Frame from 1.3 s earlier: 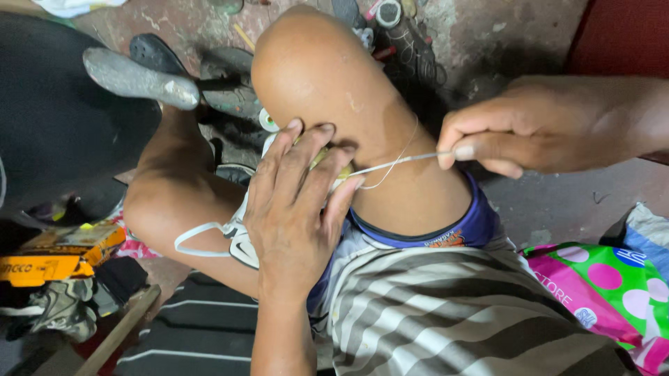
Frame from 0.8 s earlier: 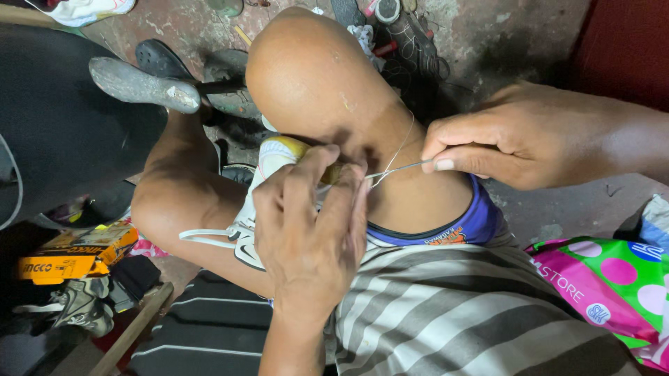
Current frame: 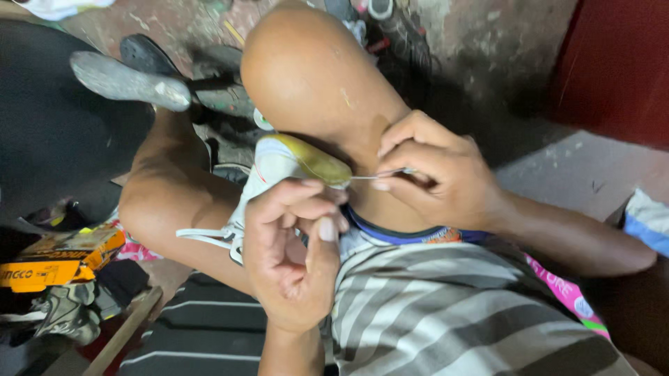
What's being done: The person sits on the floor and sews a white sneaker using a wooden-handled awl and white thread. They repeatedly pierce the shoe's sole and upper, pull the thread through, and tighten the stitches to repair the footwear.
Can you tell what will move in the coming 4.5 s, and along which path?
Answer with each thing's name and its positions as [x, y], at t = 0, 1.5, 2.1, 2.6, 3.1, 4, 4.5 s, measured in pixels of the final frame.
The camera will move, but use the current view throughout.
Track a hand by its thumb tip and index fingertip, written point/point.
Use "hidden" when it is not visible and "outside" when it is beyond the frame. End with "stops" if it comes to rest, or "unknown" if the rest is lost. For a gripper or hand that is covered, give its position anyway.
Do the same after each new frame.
white sneaker: [274, 180] [287, 194] [303, 173] [295, 190] [304, 181] [298, 180] [286, 196]
wooden-handled awl: [418, 175] [433, 175] [404, 128] [391, 147] [413, 129] [403, 142] [411, 165]
white thread: [355, 180] [385, 205] [277, 280] [240, 282] [266, 281] [252, 260] [367, 169]
left hand: [328, 222]/[306, 188] [385, 205]/[357, 159] [313, 265]/[295, 261] [235, 279]/[245, 268] [234, 310]/[250, 336] [273, 247]/[272, 275] [262, 248]/[264, 274]
right hand: [381, 184]/[384, 172] [413, 171]/[399, 145] [363, 171]/[368, 107] [348, 180]/[347, 123] [356, 156]/[370, 108] [358, 164]/[367, 117] [383, 209]/[369, 96]

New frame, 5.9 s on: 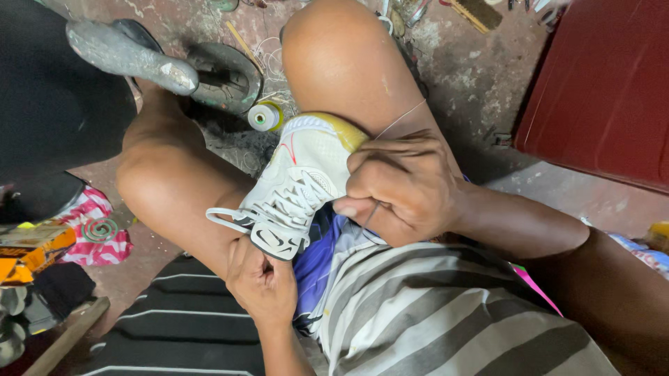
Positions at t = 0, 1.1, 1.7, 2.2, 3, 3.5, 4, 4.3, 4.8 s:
white sneaker: [303, 180] [331, 159] [325, 165] [341, 160] [324, 174] [312, 166] [315, 157] [325, 156] [334, 159]
wooden-handled awl: [387, 193] [464, 123] [434, 161] [454, 154] [433, 157] [454, 156] stops
white thread: [397, 121] [397, 129] [397, 129] [397, 129] [397, 129] [397, 129] [269, 266] [267, 265] [273, 293]
left hand: [278, 240]/[277, 250] [381, 163]/[316, 81] [373, 177]/[316, 84] [376, 170]/[327, 86] [251, 212]/[196, 167] [256, 242]/[228, 234] [263, 284]/[256, 285] [266, 277]/[227, 263] [255, 326]/[265, 314]
right hand: [340, 200]/[365, 191] [439, 129]/[420, 121] [400, 172]/[376, 155] [440, 164]/[408, 138] [405, 155]/[411, 141] [274, 281]/[243, 230] [309, 192]/[292, 175] [316, 186]/[298, 172] [324, 200]/[309, 197]

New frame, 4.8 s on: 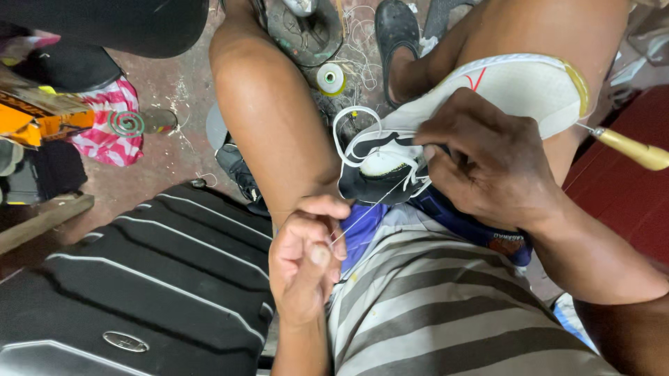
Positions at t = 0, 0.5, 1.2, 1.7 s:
white sneaker: [470, 113] [471, 129] [449, 126] [456, 127]
white thread: [366, 214] [375, 229] [341, 199] [338, 197]
left hand: [316, 247]/[323, 243] [328, 233]/[346, 229] [368, 220]/[377, 214] [371, 207]/[374, 195]
right hand: [430, 153]/[427, 141] [432, 207]/[401, 199] [410, 200]/[395, 184] [418, 193]/[415, 187]

